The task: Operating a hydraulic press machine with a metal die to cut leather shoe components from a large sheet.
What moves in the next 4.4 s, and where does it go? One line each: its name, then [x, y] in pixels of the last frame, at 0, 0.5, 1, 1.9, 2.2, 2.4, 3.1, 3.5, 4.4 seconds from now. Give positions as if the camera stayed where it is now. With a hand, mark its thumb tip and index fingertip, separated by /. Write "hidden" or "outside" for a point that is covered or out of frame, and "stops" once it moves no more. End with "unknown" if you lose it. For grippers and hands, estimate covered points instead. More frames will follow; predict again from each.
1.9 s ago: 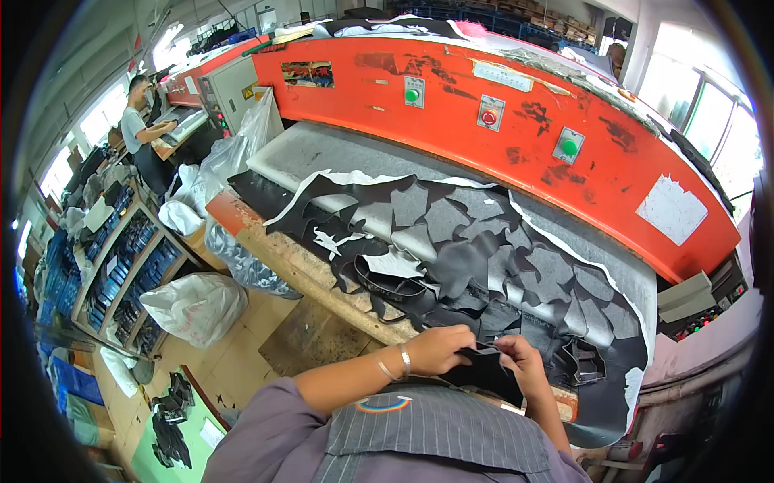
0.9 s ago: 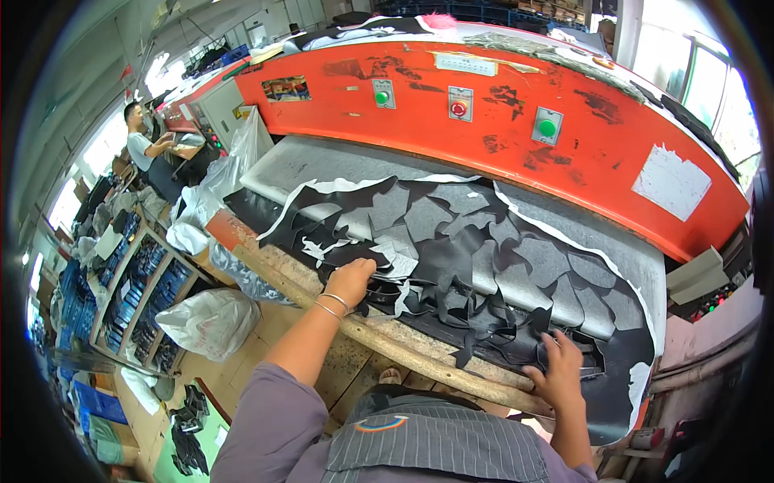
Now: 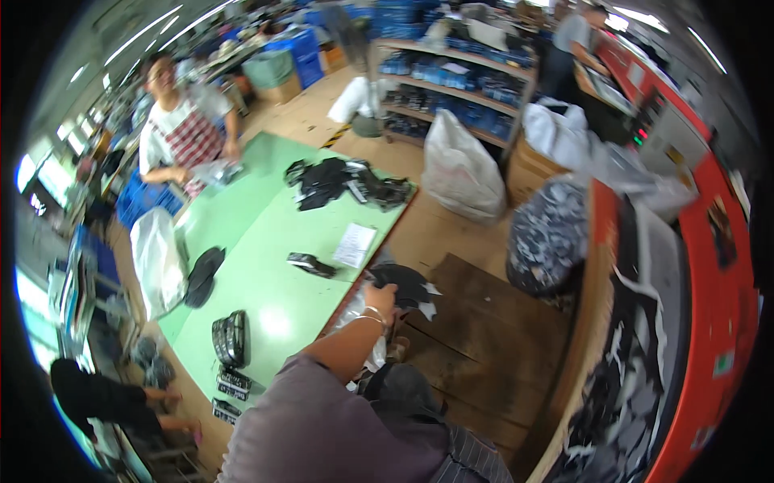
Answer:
stack of black cut leather pieces: [403, 287] [252, 171] [274, 212] stops
metal cutting die with crossbars: [311, 264] [311, 264] [311, 264] [311, 264] [311, 264] [321, 267] hidden hidden [589, 447]
perforated leather scrap sheet: [617, 398] [617, 398] [617, 398] [617, 398] [617, 398] [617, 398] [617, 398] [617, 398] [606, 451]
left hand: [396, 283]/[388, 274] [238, 169]/[234, 173] [290, 285]/[291, 285] [393, 409]/[389, 413] [338, 312]/[331, 318] [328, 257]/[310, 274] [344, 217]/[349, 219] [492, 217]/[494, 201] [603, 441]/[599, 441]
right hand: outside [575, 334]/[561, 343] [517, 268]/[502, 277] [405, 202]/[405, 184] [429, 207]/[424, 184] [461, 268]/[459, 252] [395, 231]/[396, 219] [613, 350]/[618, 350] outside

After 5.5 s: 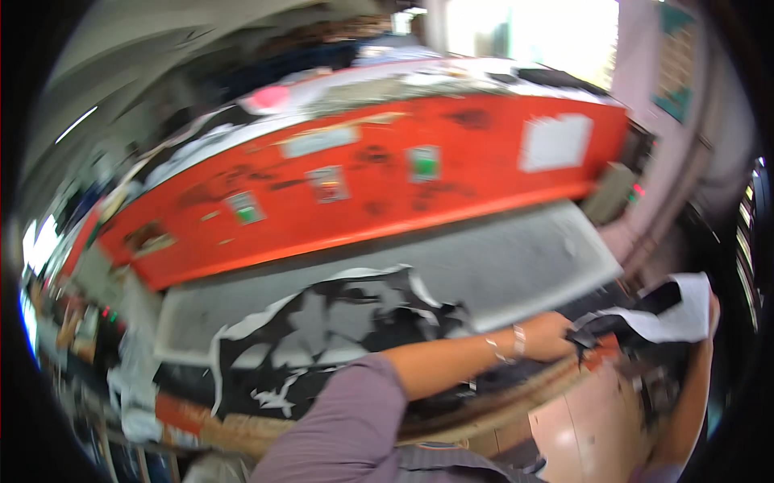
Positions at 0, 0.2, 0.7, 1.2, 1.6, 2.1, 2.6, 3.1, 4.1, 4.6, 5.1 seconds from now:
metal cutting die with crossbars: hidden hidden [447, 354] [447, 354] [447, 354] [447, 354] [448, 388] [431, 390] [445, 388] stops
large oval metal cutting die: hidden hidden hidden hidden hidden [347, 404] [347, 404] [215, 379] [197, 271] [201, 172] hidden
perforated leather scrap sheet: [345, 332] [322, 354] [352, 305] [333, 280] [279, 278] [319, 349] [321, 354] [203, 377] [215, 382] [172, 394] [206, 394]
black and white leather offcut: [653, 316] [589, 332] [630, 392] [591, 442] [577, 452] [539, 444] hidden hidden hidden hidden hidden
left hand: [570, 348]/[565, 340] [551, 349]/[547, 335] [432, 266]/[436, 255] [335, 225]/[326, 216] [288, 309]/[275, 297] [324, 381]/[311, 369] [306, 359]/[296, 354] [198, 393]/[198, 389] [228, 399]/[228, 395] [185, 409]/[180, 406] [223, 401]/[222, 387]
right hand: [678, 278]/[670, 271] [639, 291]/[639, 293] [637, 389]/[640, 389] [607, 448]/[609, 444] [586, 473]/[594, 466] [551, 394]/[556, 382] [433, 431]/[425, 407] [390, 424]/[399, 400] [247, 381]/[237, 380] [220, 183]/[210, 178] [218, 338]/[188, 295]

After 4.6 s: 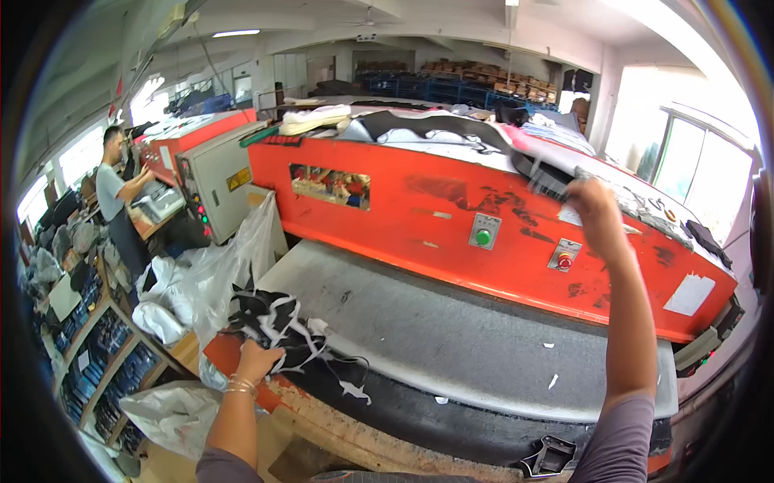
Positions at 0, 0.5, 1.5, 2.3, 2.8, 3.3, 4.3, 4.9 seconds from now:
large oval metal cutting die: [547, 179] hidden hidden [563, 167] stops
perforated leather scrap sheet: [278, 328] [342, 361] [230, 264] [186, 270] hidden hidden hidden hidden
large black leather sheet: [429, 128] [429, 128] hidden [430, 118] [478, 84] [384, 308] [502, 440] [489, 431]
pink brush: [520, 130] [520, 130] [520, 130] [520, 130] [520, 130] [487, 182] [410, 291] [388, 298]
clear plastic scrap bag: [224, 272] [224, 272] [208, 250] [210, 257] stops
left hand: [283, 353]/[273, 344] [357, 377]/[356, 359] [169, 295]/[175, 293] [125, 268]/[128, 267] [185, 257]/[190, 258] [330, 263]/[343, 262] [377, 308]/[375, 279] [345, 275]/[347, 274]
right hand: [571, 209]/[566, 198] [427, 323]/[425, 263] [233, 274]/[238, 276] [331, 110]/[347, 95] [426, 95]/[436, 87] [347, 412]/[349, 404] [599, 415]/[600, 406] [603, 437]/[605, 429]

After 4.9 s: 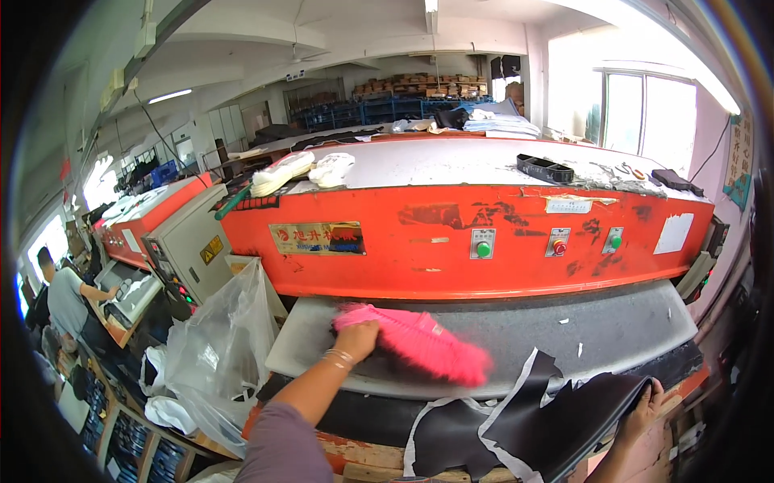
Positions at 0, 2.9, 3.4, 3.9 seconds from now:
large black leather sheet: [544, 423] [545, 371] [597, 381] [500, 379]
pink brush: [417, 341] [456, 153] stops
left hand: [372, 332]/[373, 330] [553, 426]/[548, 416] [570, 340]/[562, 339] [333, 340]/[333, 339]

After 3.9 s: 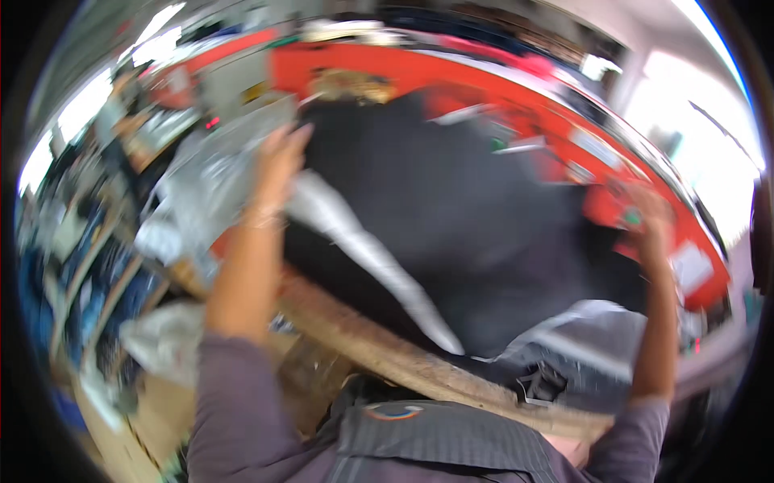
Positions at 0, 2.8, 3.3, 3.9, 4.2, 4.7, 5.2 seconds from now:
large black leather sheet: [453, 223] [536, 151] [449, 246] [513, 274] [534, 290] [536, 283] [518, 281]
left hand: [307, 126]/[308, 131] [364, 24]/[362, 21] [338, 198]/[339, 182] [452, 239]/[458, 214] [535, 263]/[533, 241] [537, 247]/[535, 232] [534, 251]/[531, 231]
right hand: [630, 219]/[632, 191] [675, 242]/[700, 221] [560, 314]/[561, 329] [585, 318]/[586, 319] [619, 334]/[623, 336] [615, 344]/[627, 339] [564, 177]/[560, 182]

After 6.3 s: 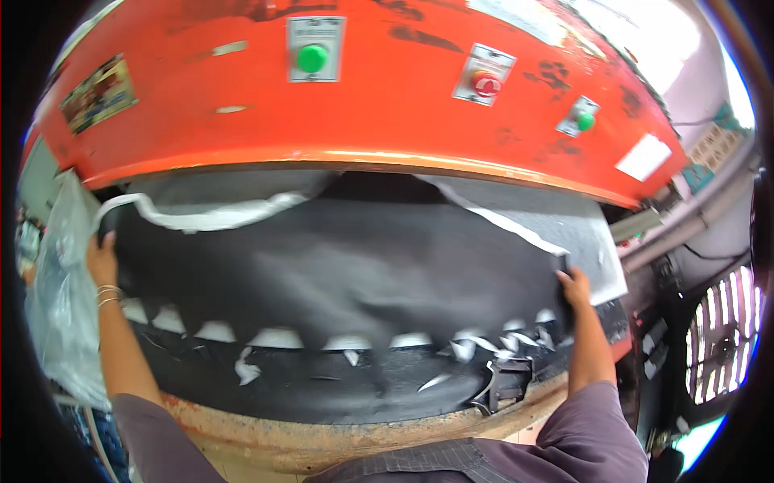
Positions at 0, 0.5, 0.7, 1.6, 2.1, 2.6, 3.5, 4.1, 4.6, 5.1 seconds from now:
metal cutting die with crossbars: [505, 385] [505, 385] [505, 385] [514, 390] [493, 404] [228, 253] [196, 249] [196, 238] [191, 190] hidden
large black leather sheet: [351, 266] [402, 228] [442, 223] [458, 260] [353, 252] [329, 248] [288, 257] [288, 249] [316, 200] [316, 200]
left hand: [104, 237]/[93, 242] [145, 230]/[130, 228] [176, 209]/[156, 205] [470, 268]/[453, 239] [232, 322]/[221, 296] [194, 288]/[186, 288] [184, 274]/[172, 243] [180, 266]/[170, 236] [241, 222]/[247, 209] [379, 78]/[352, 107]
right hand: [555, 271]/[562, 273] [559, 221]/[567, 225] [578, 227]/[585, 232] [522, 375]/[511, 370] [505, 386]/[496, 387] [238, 246]/[246, 249] [219, 285]/[230, 229] [212, 274]/[228, 219] [474, 96]/[510, 85] [633, 122]/[651, 133]

